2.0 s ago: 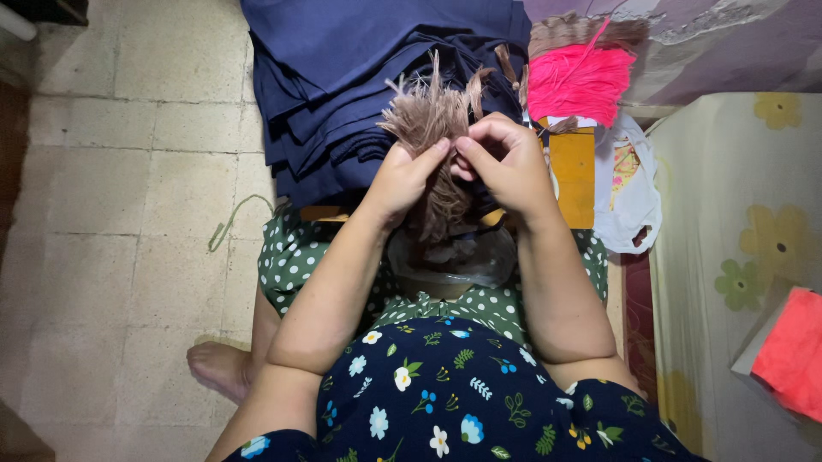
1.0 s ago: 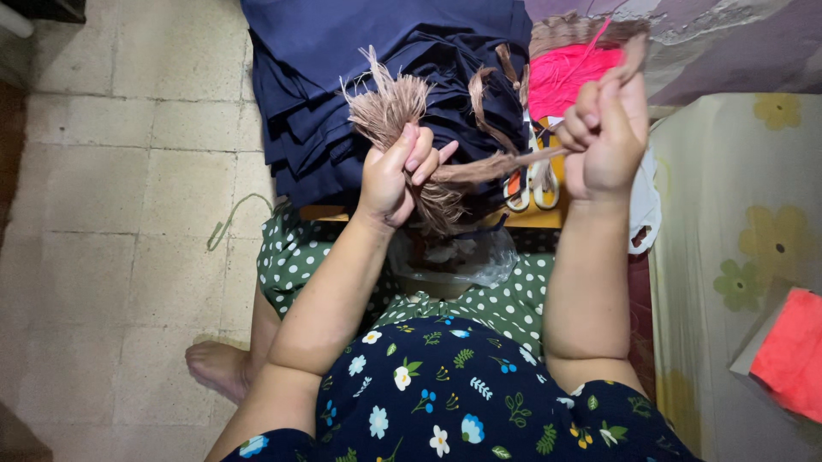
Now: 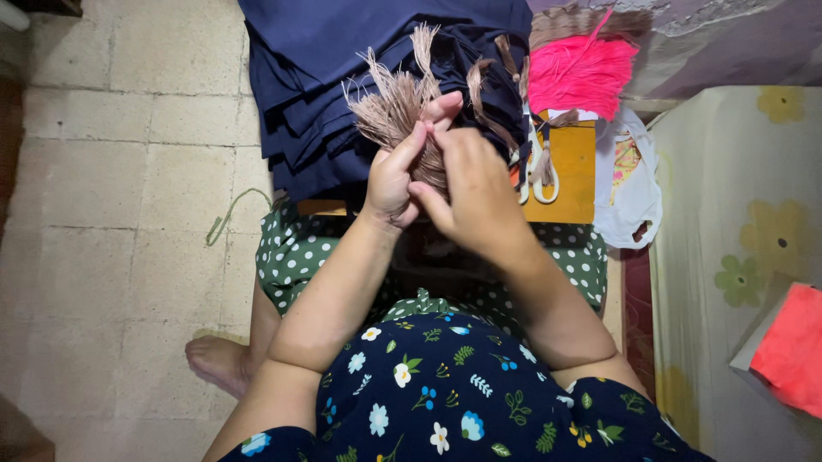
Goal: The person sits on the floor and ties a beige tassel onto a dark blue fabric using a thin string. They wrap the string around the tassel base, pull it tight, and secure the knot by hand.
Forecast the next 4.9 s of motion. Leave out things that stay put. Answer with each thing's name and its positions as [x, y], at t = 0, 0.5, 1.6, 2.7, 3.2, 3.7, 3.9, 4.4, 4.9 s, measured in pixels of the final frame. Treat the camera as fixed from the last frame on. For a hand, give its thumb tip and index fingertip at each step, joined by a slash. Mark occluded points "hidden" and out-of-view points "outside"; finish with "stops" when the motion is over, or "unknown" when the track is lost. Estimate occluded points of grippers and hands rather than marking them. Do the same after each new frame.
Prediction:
large bundle of beige threads: [414, 135] [455, 149] [567, 133] [569, 144] stops
small beige thread tassel: [428, 74] [428, 74] [428, 74] [472, 130] [437, 129] [427, 127] [419, 126] [420, 123] [416, 118]
left hand: [424, 120]/[447, 109] [436, 128]/[438, 96] [339, 102]/[386, 86] [459, 144]/[467, 156] [444, 133]/[457, 140] [440, 131]/[450, 141] [431, 126]/[443, 135] stops
right hand: [412, 186]/[432, 136] [485, 170]/[467, 156] [544, 120]/[567, 78] [468, 97]/[469, 114] [487, 93]/[479, 84] [455, 127]/[455, 132] [456, 124]/[454, 129] [455, 127]/[453, 133] [442, 133]/[445, 130]

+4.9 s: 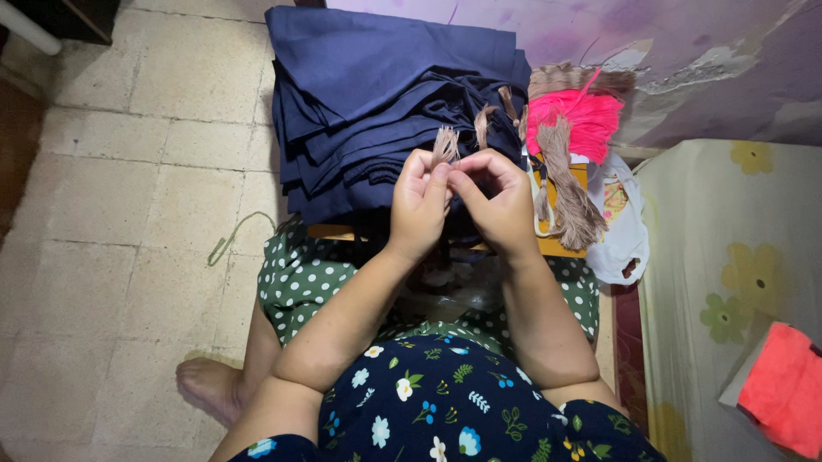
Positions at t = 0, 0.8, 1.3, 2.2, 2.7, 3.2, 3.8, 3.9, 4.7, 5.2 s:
small beige thread tassel: [443, 157] [402, 152] [416, 156] [434, 160] [417, 162] [397, 155] [425, 165] [437, 170] [467, 180] [484, 169]
thin beige string: hidden hidden [442, 130] [456, 145] stops
left hand: [442, 164]/[447, 167] [402, 151]/[409, 160] [419, 157]/[423, 170] [436, 163]/[441, 168] [419, 159]/[428, 165] [398, 150]/[404, 162] [390, 150]/[451, 144] [397, 148]/[459, 151] [444, 212]/[477, 200] [472, 192]/[488, 201]
right hand: [450, 170]/[453, 167] [551, 143]/[548, 140] [462, 116]/[454, 101] [452, 161]/[449, 165] [499, 147]/[495, 150] [581, 134]/[583, 131] [484, 144]/[456, 119] [449, 176]/[431, 153] [487, 141]/[468, 132] [498, 136]/[491, 126]

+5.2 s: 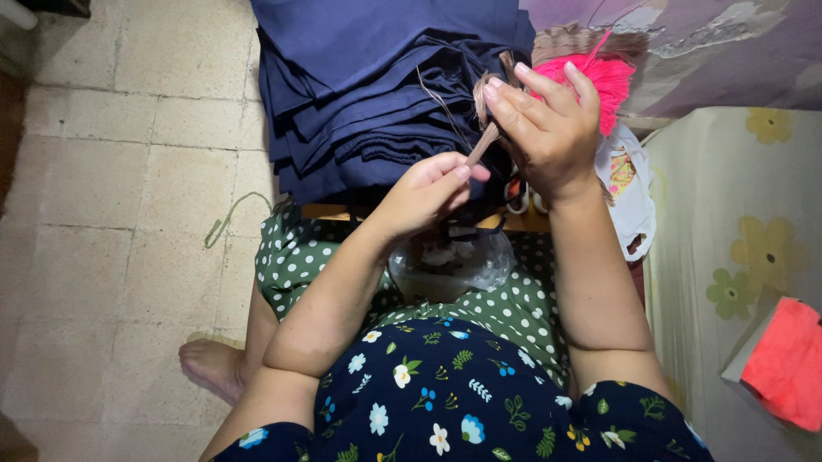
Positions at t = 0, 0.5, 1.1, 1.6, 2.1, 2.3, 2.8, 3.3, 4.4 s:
small beige thread tassel: [483, 144] [475, 173] [484, 162] [466, 162] [466, 197] [465, 176] [465, 175] [475, 171] [464, 157]
left hand: [470, 168]/[487, 178] [476, 170]/[485, 187] [467, 172]/[484, 186] [462, 162]/[478, 172] [452, 183]/[462, 202] [457, 175]/[470, 193] [460, 176]/[472, 192] [466, 191]/[469, 192] [457, 164]/[461, 170]
right hand: [498, 106]/[489, 96] [478, 182]/[460, 148] [493, 144]/[481, 126] [521, 172]/[490, 130] [490, 172]/[461, 147] [524, 169]/[493, 143] [465, 177]/[463, 159] [480, 150]/[481, 137] [471, 156]/[465, 137]

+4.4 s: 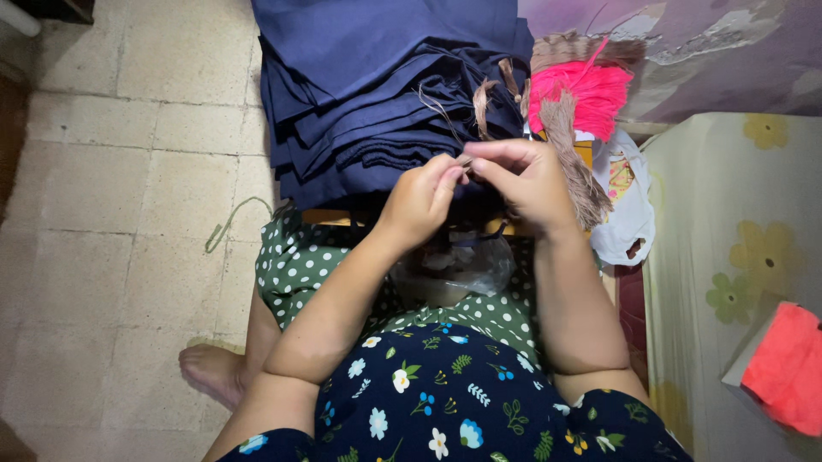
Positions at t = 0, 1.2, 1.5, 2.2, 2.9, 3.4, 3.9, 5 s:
small beige thread tassel: [465, 163] [527, 150] [546, 137] [522, 127] [543, 121] [477, 176] [471, 191] [476, 193]
left hand: [458, 170]/[462, 175] [499, 194]/[506, 188] [491, 203]/[493, 206] [395, 143]/[381, 100] [431, 166]/[444, 154] [467, 191]/[472, 187] [472, 195]/[463, 195] [471, 194]/[477, 191]
right hand: [471, 162]/[466, 143] [556, 140]/[556, 132] [580, 129]/[579, 124] [562, 123]/[560, 119] [580, 123]/[581, 116] [487, 172]/[484, 167] [480, 183]/[469, 185] [478, 196]/[486, 193]

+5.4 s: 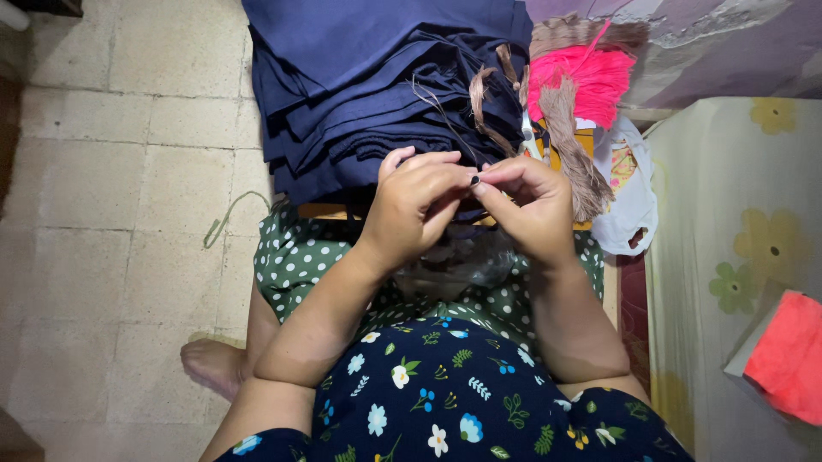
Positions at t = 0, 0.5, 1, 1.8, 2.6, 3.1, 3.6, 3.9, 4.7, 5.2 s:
small beige thread tassel: [474, 181] [466, 182] [459, 178] [464, 184] [439, 150] [449, 158] [445, 159] [445, 159] [447, 156] [460, 175]
thin beige string: [429, 101] [429, 101] [429, 101] [429, 101] [429, 101] [429, 101] [455, 132] [483, 132] [472, 145] [462, 157]
left hand: [462, 194]/[470, 184] [462, 189]/[464, 183] [453, 174]/[454, 187] [464, 180]/[461, 196] [434, 152]/[437, 159] [452, 156]/[442, 161] [442, 159]/[438, 161] [444, 159]/[437, 160] [444, 159]/[436, 162] [463, 170]/[467, 175]
right hand: [476, 187]/[482, 178] [475, 180]/[467, 179] [464, 174]/[463, 175] [466, 182]/[465, 182] [496, 141]/[495, 136] [480, 152]/[476, 146] [485, 151]/[487, 149] [525, 145]/[523, 143] [500, 151]/[486, 147] [472, 138]/[465, 141]

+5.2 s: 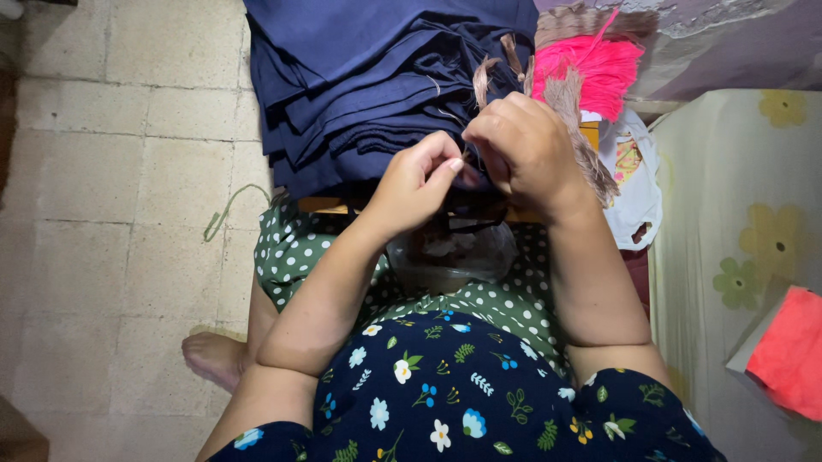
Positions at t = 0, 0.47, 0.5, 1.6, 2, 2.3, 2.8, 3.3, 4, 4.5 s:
small beige thread tassel: [462, 168] [472, 178] [472, 176] [464, 163] [471, 162] [462, 147] [470, 166] [469, 161] [468, 152] [458, 146]
thin beige string: [466, 150] [475, 156] [475, 156] [469, 162] [476, 164] [461, 159] [473, 165] hidden hidden [474, 140]
left hand: [466, 163]/[470, 168] [465, 177]/[471, 186] [464, 176]/[471, 186] [459, 167]/[457, 170] [466, 164]/[467, 172] [457, 147]/[459, 157] [465, 160]/[465, 170] [468, 165]/[468, 167] [464, 150]/[463, 167] [458, 163]/[452, 142]
right hand: [476, 131]/[468, 133] [491, 138]/[474, 131] [492, 140]/[474, 132] [491, 169]/[476, 162] [482, 168]/[465, 174] [463, 170]/[453, 182] [473, 164]/[460, 164] [486, 153]/[470, 143] [476, 148]/[466, 154] [481, 133]/[479, 138]

